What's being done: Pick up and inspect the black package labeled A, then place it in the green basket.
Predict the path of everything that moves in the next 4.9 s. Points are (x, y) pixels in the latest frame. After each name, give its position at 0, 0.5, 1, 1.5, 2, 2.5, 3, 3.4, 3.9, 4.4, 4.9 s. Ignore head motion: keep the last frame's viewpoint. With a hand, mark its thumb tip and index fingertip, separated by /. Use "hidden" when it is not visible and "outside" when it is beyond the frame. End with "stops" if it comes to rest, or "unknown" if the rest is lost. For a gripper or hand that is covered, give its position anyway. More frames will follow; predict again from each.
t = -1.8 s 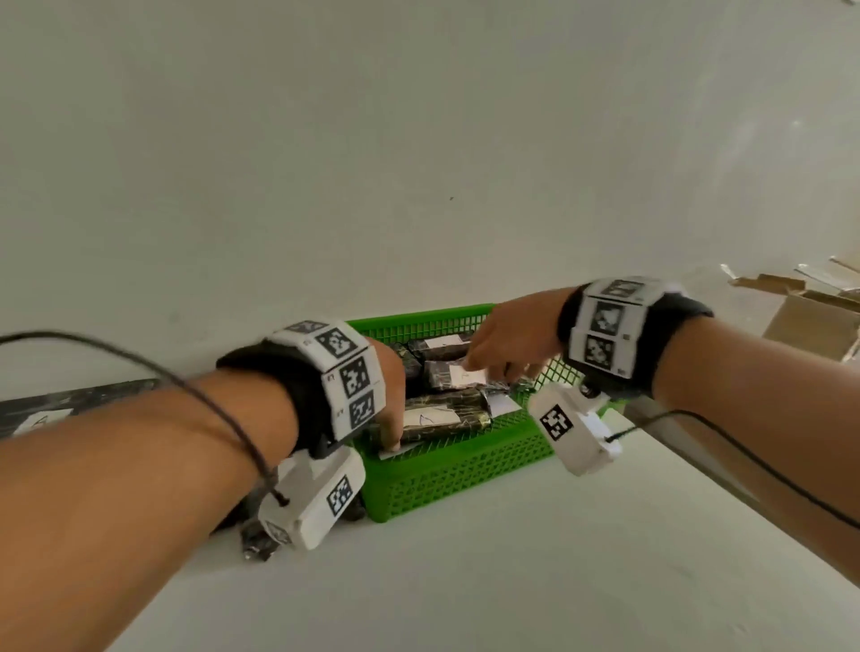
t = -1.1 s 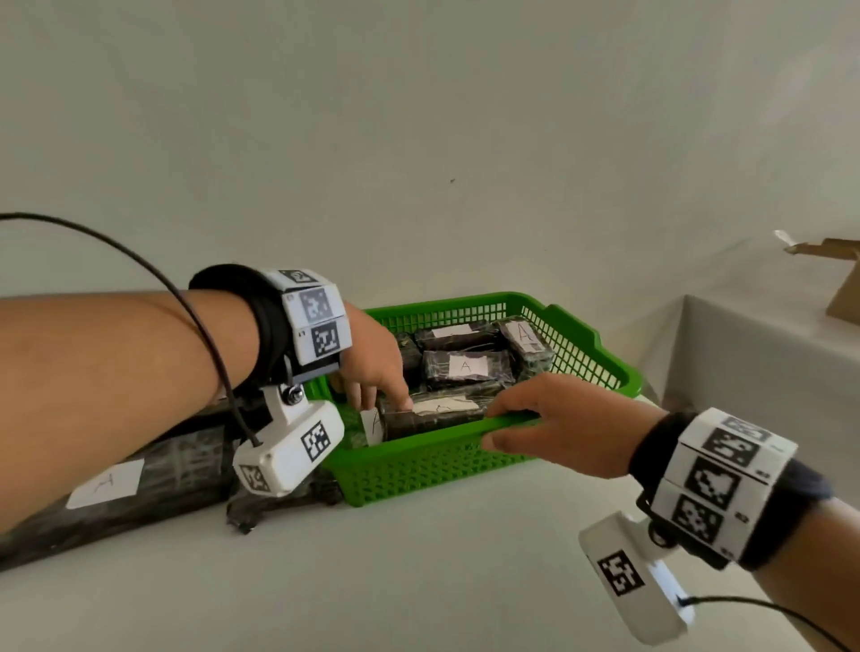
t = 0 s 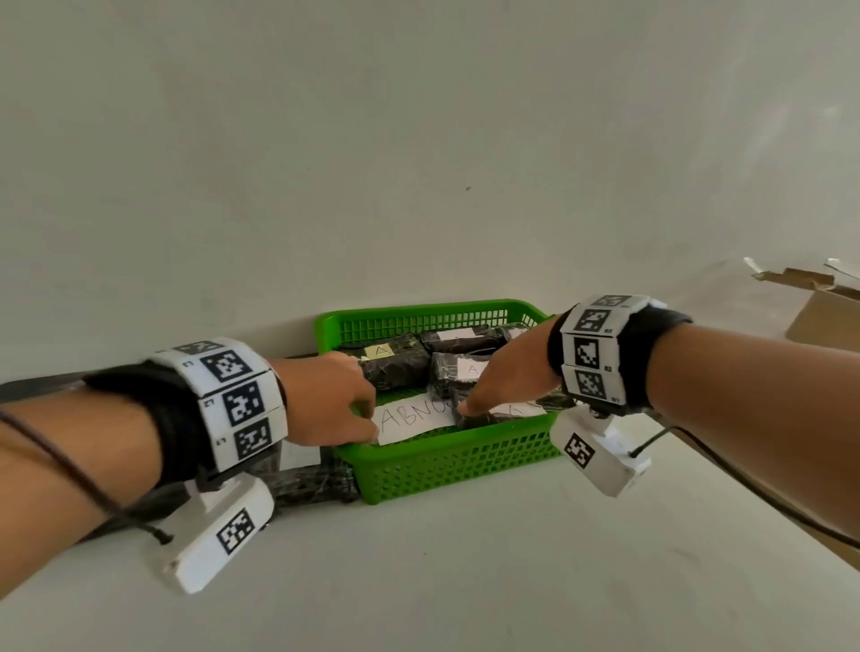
left hand: (383, 427)/(371, 423) (79, 438)/(90, 442) outside outside unknown
right hand: (450, 407)/(484, 390) (122, 455)/(180, 461) outside outside outside outside outside outside unknown

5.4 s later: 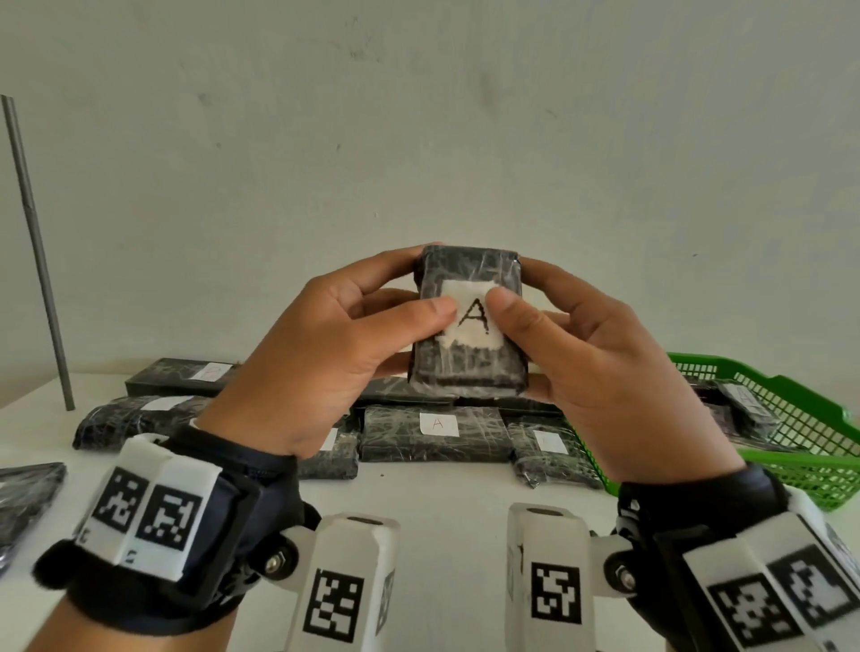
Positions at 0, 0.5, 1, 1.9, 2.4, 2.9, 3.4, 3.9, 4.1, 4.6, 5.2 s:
small black wrapped package labeled A: (469, 320) (481, 315) (474, 293) (479, 294) (507, 319) (486, 329) (487, 354) (485, 357) (474, 352) (473, 333) (495, 329)
left hand: (445, 311)/(457, 261) (456, 324)/(459, 233) (443, 317)/(445, 225) (458, 325)/(448, 233) (476, 343)/(483, 251) (472, 329)/(467, 330) (473, 285)/(486, 326) (484, 297)/(481, 337) (465, 297)/(473, 332) (460, 304)/(464, 332) (484, 367)/(499, 320)
right hand: (505, 295)/(481, 271) (507, 301)/(491, 253) (485, 306)/(485, 242) (485, 331)/(482, 240) (541, 276)/(510, 285) (516, 284)/(494, 302) (508, 295)/(466, 288) (497, 303)/(470, 308) (487, 310)/(461, 305) (499, 318)/(472, 288) (506, 295)/(492, 295)

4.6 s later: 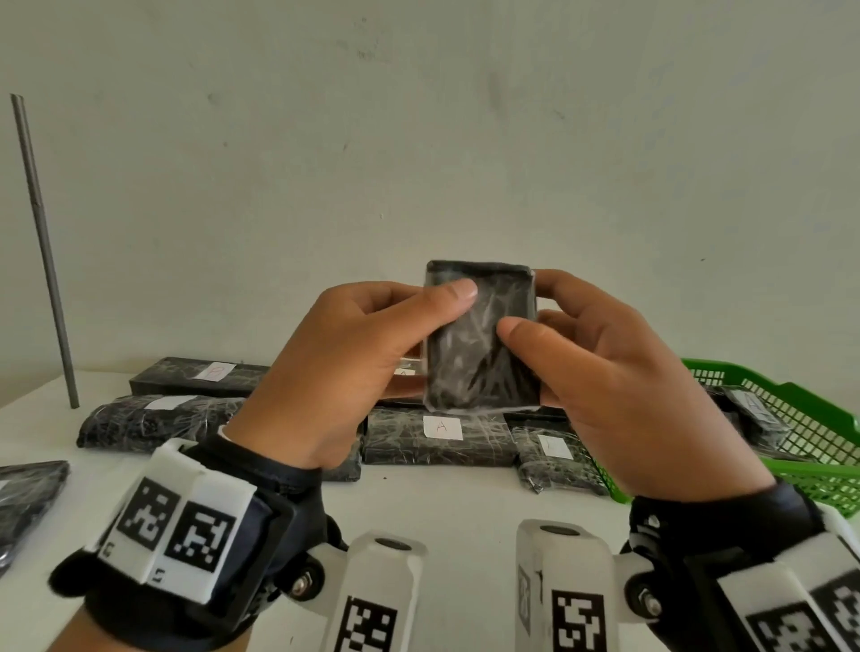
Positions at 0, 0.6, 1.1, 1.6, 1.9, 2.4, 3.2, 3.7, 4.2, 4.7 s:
small black wrapped package labeled A: (481, 336) (503, 333) (491, 317) (486, 334) (475, 344) (496, 342) (488, 317) (486, 303) (477, 313) (481, 317)
left hand: (468, 307)/(471, 335) (492, 372)/(507, 324) (469, 337)/(497, 323) (484, 368)/(458, 260) (454, 322)/(455, 321) (466, 294)/(475, 325) (461, 306)/(491, 336) (455, 314)/(481, 336) (464, 330)/(489, 331) (458, 269)/(495, 307)
right hand: (508, 322)/(480, 290) (515, 299)/(500, 298) (507, 322)/(499, 257) (512, 323)/(495, 296) (496, 337)/(495, 281) (524, 293)/(494, 313) (513, 297)/(484, 306) (503, 314)/(489, 280) (521, 297)/(488, 309) (500, 302)/(476, 286)

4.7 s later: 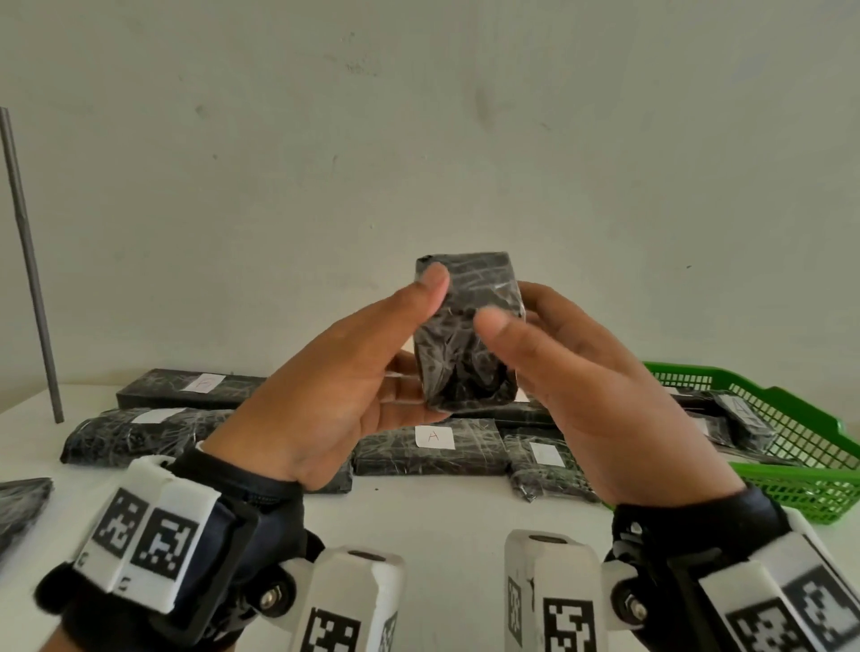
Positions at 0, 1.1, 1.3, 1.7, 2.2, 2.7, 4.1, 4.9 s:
small black wrapped package labeled A: (468, 329) (467, 369) (465, 367) (476, 358) (457, 364) (473, 343) (461, 341) (453, 332)
left hand: (443, 283)/(482, 319) (448, 342)/(458, 358) (455, 339)/(449, 353) (469, 357)/(480, 336) (450, 332)/(450, 354) (485, 393)/(470, 278) (440, 307)/(470, 353) (443, 320)/(467, 354)
right hand: (485, 316)/(463, 298) (493, 328)/(471, 334) (495, 337)/(476, 333) (492, 313)/(474, 327) (458, 394)/(448, 347) (485, 379)/(466, 386) (473, 315)/(445, 347) (465, 349)/(460, 310)

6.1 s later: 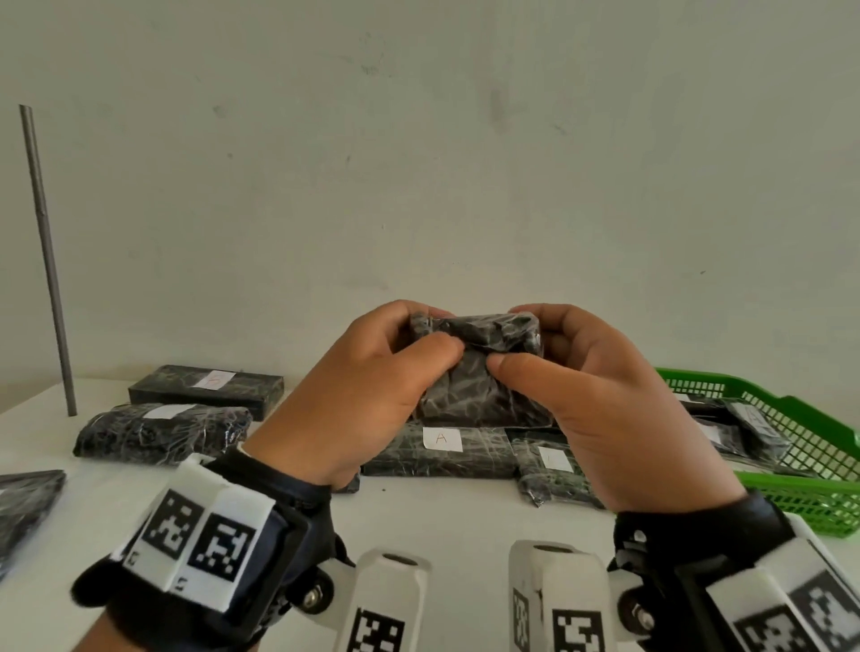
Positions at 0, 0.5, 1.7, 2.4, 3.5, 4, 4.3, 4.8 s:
small black wrapped package labeled A: (478, 368) (478, 374) (470, 371) (497, 346) (501, 342) (502, 365) (506, 354) (487, 344)
left hand: (477, 341)/(481, 333) (473, 340)/(449, 388) (454, 303)/(468, 360) (473, 337)/(471, 340) (489, 330)/(478, 324) (479, 351)/(474, 331) (478, 367)/(474, 319) (475, 384)/(466, 318)
right hand: (500, 361)/(497, 323) (495, 348)/(488, 390) (472, 373)/(482, 338) (515, 346)/(486, 337) (519, 342)/(502, 322) (518, 368)/(510, 329) (499, 390)/(505, 336) (483, 409)/(481, 332)

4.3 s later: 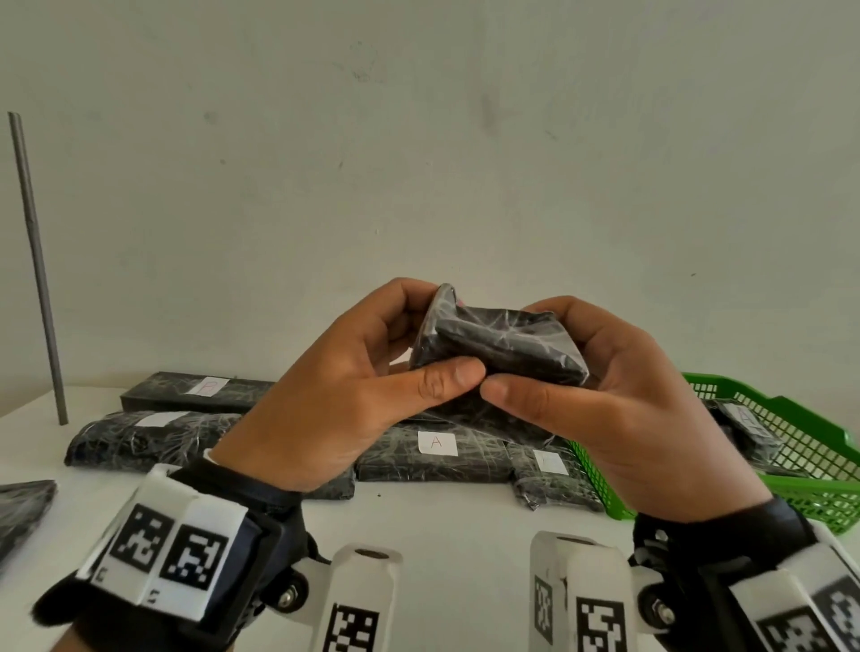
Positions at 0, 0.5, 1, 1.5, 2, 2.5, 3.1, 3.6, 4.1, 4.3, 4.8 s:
small black wrapped package labeled A: (497, 360) (479, 351) (444, 361) (469, 378) (514, 376) (633, 414) (743, 360) (619, 432) stops
left hand: (469, 373)/(465, 325) (466, 390)/(457, 324) (443, 338)/(446, 329) (458, 351)/(456, 347) (517, 426)/(493, 362) (599, 443)/(607, 370) (664, 407)/(639, 374) (582, 418)/(576, 397) (581, 408)/(574, 410) (566, 390)/(556, 394) (265, 450)/(260, 425)
right hand: (490, 396)/(496, 342) (475, 415)/(472, 338) (465, 405)/(482, 286) (481, 377)/(473, 370) (534, 405)/(533, 298) (656, 442)/(647, 398) (738, 370)/(779, 399) (600, 424)/(639, 426) (624, 422)/(644, 420) (593, 365)/(636, 368) (267, 542)/(318, 512)

